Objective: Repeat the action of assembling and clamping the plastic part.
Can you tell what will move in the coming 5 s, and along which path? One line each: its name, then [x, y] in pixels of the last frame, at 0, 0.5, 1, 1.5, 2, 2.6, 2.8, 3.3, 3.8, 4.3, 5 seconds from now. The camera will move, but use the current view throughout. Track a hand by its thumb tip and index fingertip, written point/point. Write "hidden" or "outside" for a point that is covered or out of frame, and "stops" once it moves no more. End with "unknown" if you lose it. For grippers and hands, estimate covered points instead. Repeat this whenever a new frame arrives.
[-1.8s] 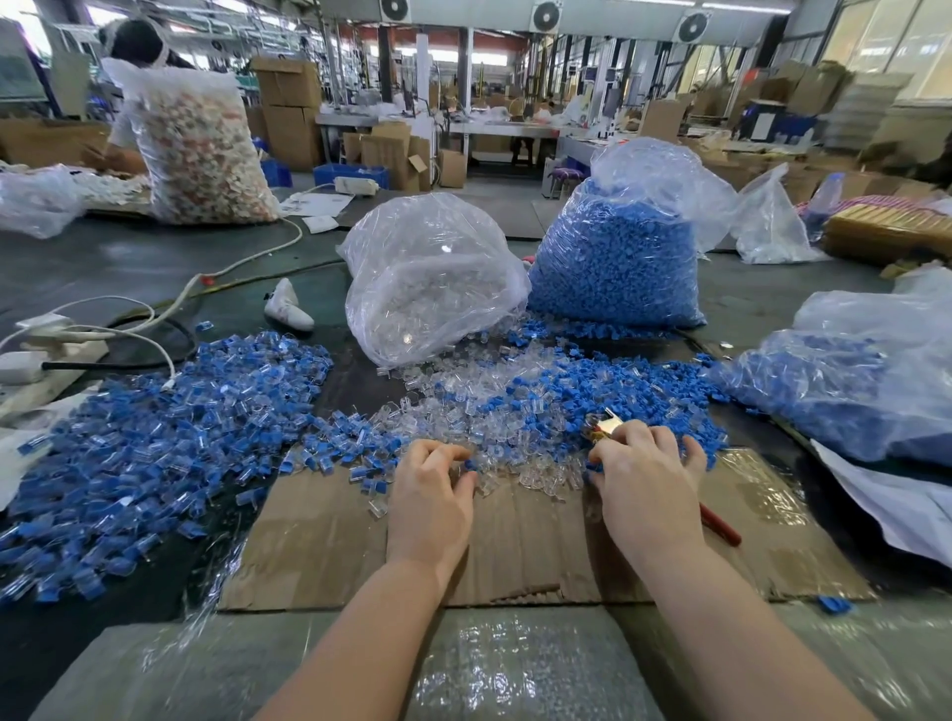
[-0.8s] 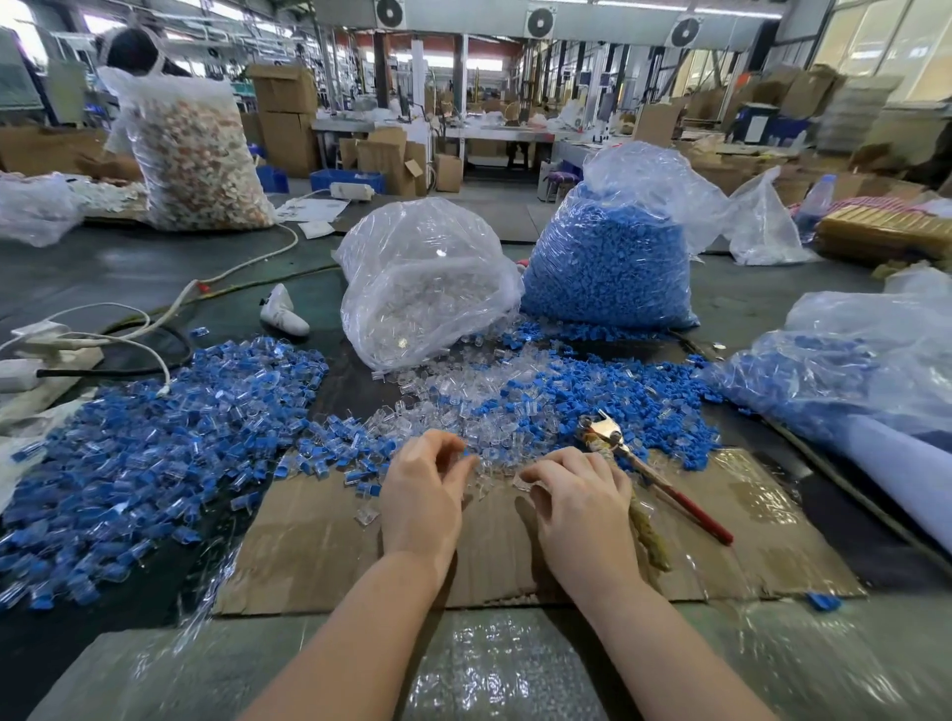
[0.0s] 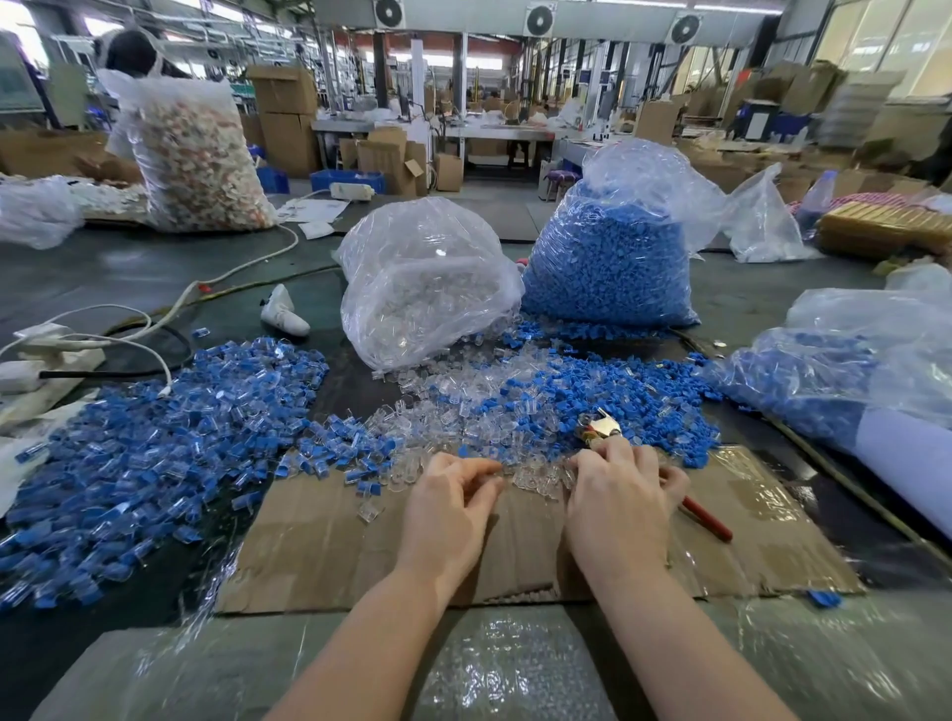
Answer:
left hand: [498, 474]/[502, 456] [486, 469]/[493, 453] [491, 471]/[500, 464] [491, 469]/[499, 465] [492, 472]/[500, 457] [494, 472]/[505, 463] [495, 472]/[505, 467] [493, 474]/[503, 467] [501, 476]/[510, 475] [507, 486]/[521, 479] [501, 481]/[518, 477]
right hand: [586, 468]/[569, 467] [575, 451]/[561, 450] [552, 442]/[542, 447] [579, 423]/[562, 430] [577, 425]/[562, 420] [565, 433]/[556, 442] [569, 437]/[550, 438] [565, 432]/[547, 431] [524, 484]/[515, 476] [513, 494]/[515, 493] [512, 500]/[504, 475]

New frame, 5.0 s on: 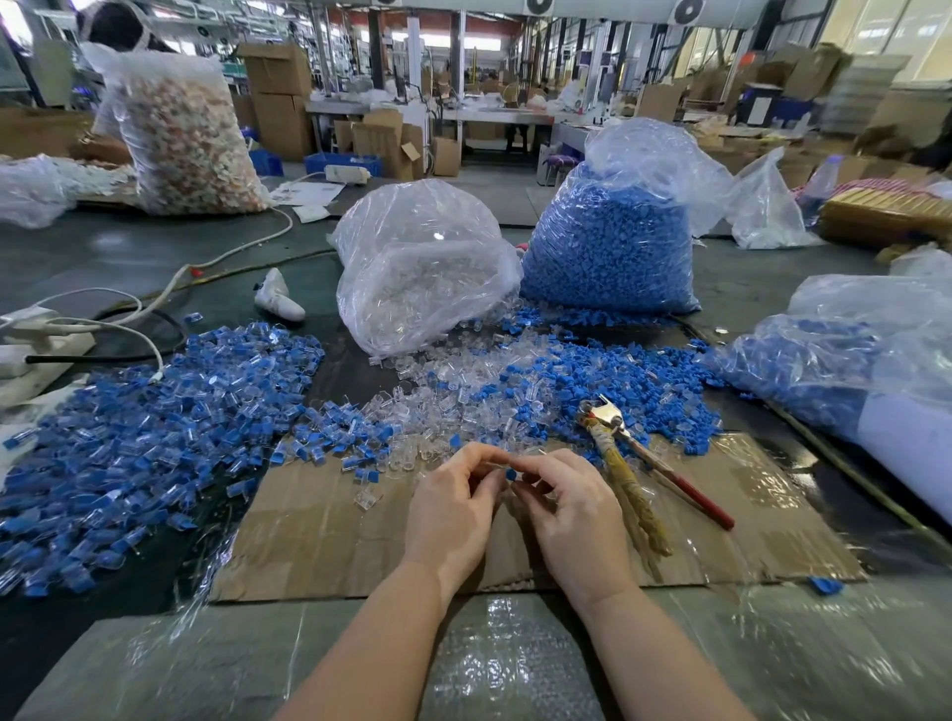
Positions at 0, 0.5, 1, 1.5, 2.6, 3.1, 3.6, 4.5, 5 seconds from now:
pliers with red and taped handles: [637, 462] [637, 462] [622, 449] [571, 432] [548, 474] [581, 452] [652, 458] [672, 476] [672, 476]
small blue plastic insert: [512, 474] [512, 478] [508, 470] [490, 429] [485, 419] hidden hidden hidden hidden
small clear plastic housing: [504, 477] [504, 480] [500, 469] [483, 429] [479, 419] hidden hidden hidden hidden
left hand: [502, 468]/[519, 464] [506, 470]/[518, 465] [500, 468]/[512, 460] [485, 431]/[489, 421] [475, 419]/[481, 409] [370, 403]/[382, 392] [403, 422]/[411, 402] [556, 475]/[556, 462] [504, 460]/[515, 440]
right hand: [514, 487]/[505, 462] [509, 488]/[505, 467] [595, 462]/[646, 437] [565, 452]/[581, 472] [537, 477]/[543, 497] [566, 469]/[570, 436] [639, 468]/[670, 433] [584, 447]/[588, 447] [540, 463]/[537, 455]

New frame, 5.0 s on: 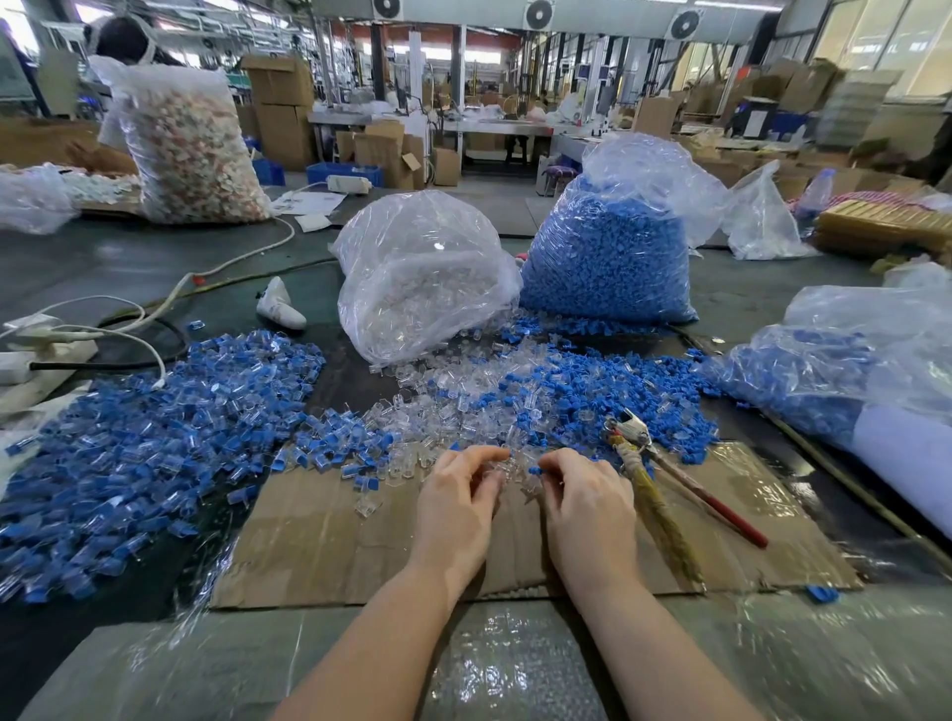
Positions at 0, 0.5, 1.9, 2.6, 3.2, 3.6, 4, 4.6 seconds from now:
pliers with red and taped handles: [665, 485] [665, 485] [665, 485] [665, 486] [602, 458] [554, 488] [548, 490] [536, 471]
small blue plastic insert: [534, 470] [536, 472] [510, 476] [509, 475] [502, 455] [495, 437] [489, 434] hidden
small clear plastic housing: [503, 465] [510, 472] [500, 473] [500, 474] [493, 455] [488, 439] [483, 435] [474, 429]
left hand: [503, 468]/[513, 448] [509, 473]/[513, 470] [500, 473]/[512, 460] [500, 475]/[510, 466] [494, 464]/[501, 454] [488, 443]/[488, 438] [481, 437]/[483, 431] [468, 433]/[473, 424]
right hand: [538, 471]/[535, 463] [548, 475]/[542, 463] [510, 486]/[524, 495] [584, 454]/[611, 432] [590, 462]/[610, 475] [547, 503]/[563, 517] [557, 522]/[547, 515] [534, 509]/[525, 508]

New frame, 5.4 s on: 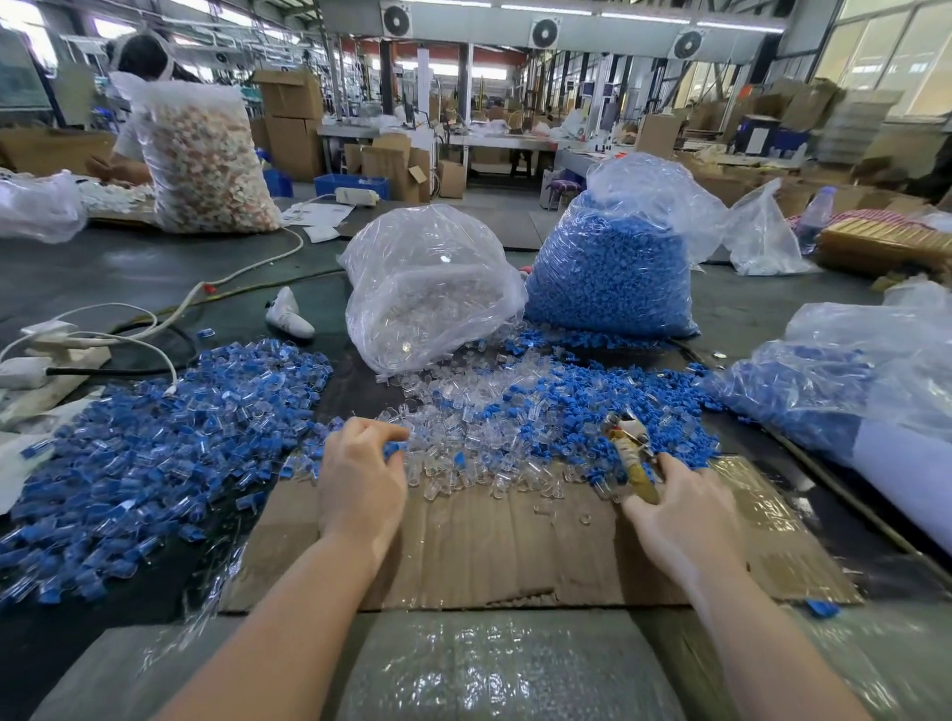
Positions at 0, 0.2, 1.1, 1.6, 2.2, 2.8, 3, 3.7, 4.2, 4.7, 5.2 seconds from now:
pliers with red and taped handles: [640, 468] [647, 477] [667, 494] [667, 494] [667, 494] [667, 494] [667, 494] [667, 494] [667, 494] [667, 494] [646, 481]
left hand: [394, 444]/[404, 430] [493, 479]/[504, 461] [526, 492]/[525, 475] [518, 488]/[525, 484] [517, 487]/[524, 482] [518, 487]/[526, 481] [516, 487]/[527, 483] [505, 480]/[513, 477] [513, 488]/[525, 486] [512, 485]/[519, 483] [507, 482]/[513, 475]
right hand: [626, 487]/[662, 453] [626, 487]/[669, 468] [590, 453]/[573, 460] [553, 462]/[551, 465] [594, 444]/[564, 424] [585, 455]/[568, 453] [578, 448]/[569, 448] [531, 489]/[534, 491] [519, 498]/[533, 511] [523, 495]/[526, 496] [630, 505]/[674, 481]

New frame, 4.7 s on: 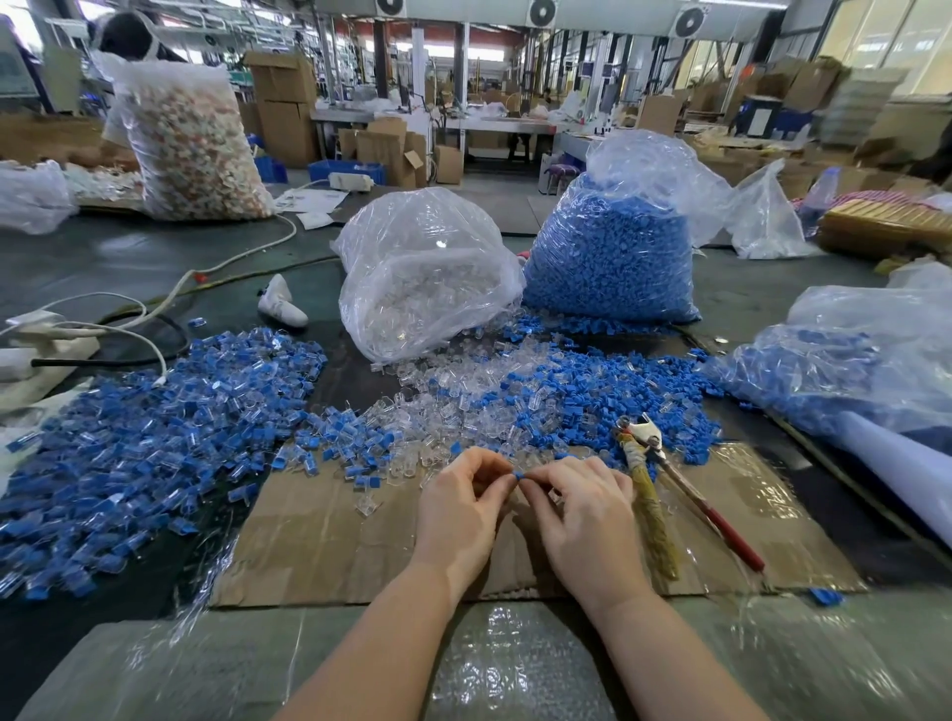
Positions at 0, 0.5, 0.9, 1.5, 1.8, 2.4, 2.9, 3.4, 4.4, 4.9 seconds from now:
pliers with red and taped handles: [668, 486] [648, 470] [573, 457] [547, 494] [550, 491] [552, 491] [609, 456] [658, 473] [675, 490] [675, 490]
small blue plastic insert: [518, 476] [514, 474] [502, 450] [489, 439] [488, 438] [489, 439] hidden hidden hidden hidden
small clear plastic housing: [512, 476] [506, 473] [496, 449] [481, 441] [480, 440] [483, 441] hidden hidden hidden hidden
left hand: [511, 475]/[518, 473] [506, 472]/[512, 465] [495, 456]/[499, 452] [477, 441]/[479, 442] [477, 438]/[478, 438] [477, 440]/[480, 436] [345, 423]/[355, 416] [454, 446]/[460, 433] [516, 475]/[522, 477] [505, 471]/[509, 473]
right hand: [522, 485]/[525, 487] [631, 494]/[676, 469] [577, 485]/[583, 492] [560, 529]/[556, 523] [559, 530]/[556, 519] [552, 516]/[555, 522] [603, 485]/[603, 452] [629, 479]/[674, 443] [544, 439]/[539, 433] [539, 474]/[531, 466]

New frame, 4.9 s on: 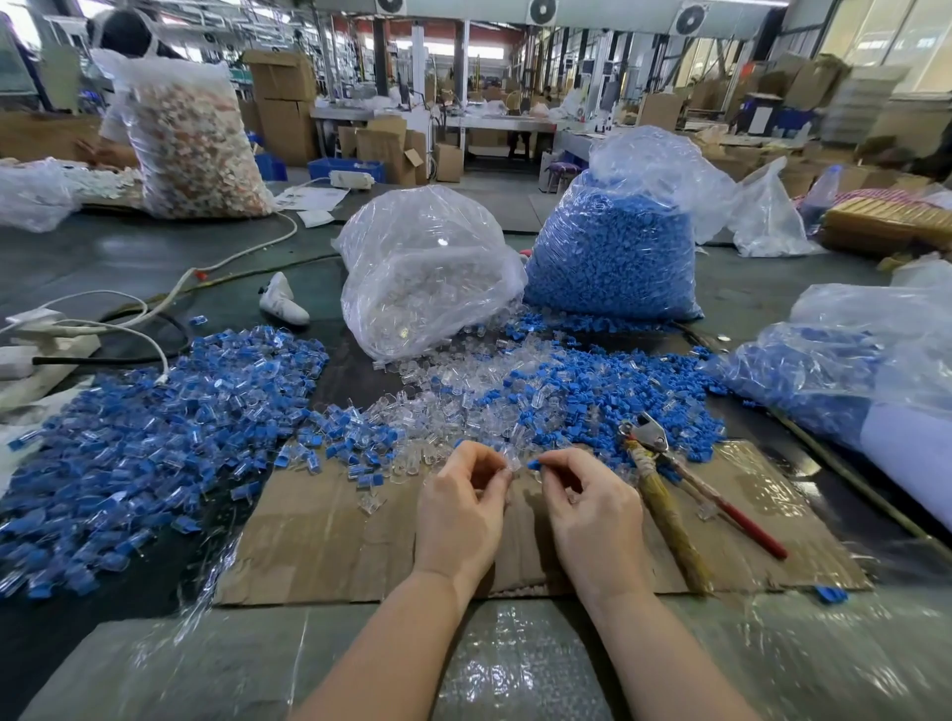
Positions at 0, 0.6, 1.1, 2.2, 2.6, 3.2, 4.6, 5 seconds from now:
pliers with red and taped handles: [680, 488] [680, 488] [680, 488] [660, 470] [566, 473] [559, 487] [560, 488] [548, 479]
small blue plastic insert: [534, 465] [518, 471] [518, 476] [514, 471] [501, 447] [496, 439] [495, 436] hidden
small clear plastic housing: [510, 468] [505, 471] [509, 479] [505, 471] [495, 448] [490, 442] [489, 437] hidden
left hand: [508, 468]/[513, 469] [504, 467]/[508, 465] [509, 470]/[516, 469] [507, 472]/[508, 466] [498, 454]/[498, 450] [488, 441]/[488, 441] [486, 437]/[486, 434] [471, 432]/[469, 430]
right hand: [543, 471]/[534, 462] [522, 480]/[524, 483] [518, 487]/[526, 501] [649, 484]/[683, 464] [567, 503]/[555, 497] [553, 500]/[540, 500] [544, 490]/[562, 516] [533, 500]/[543, 517]

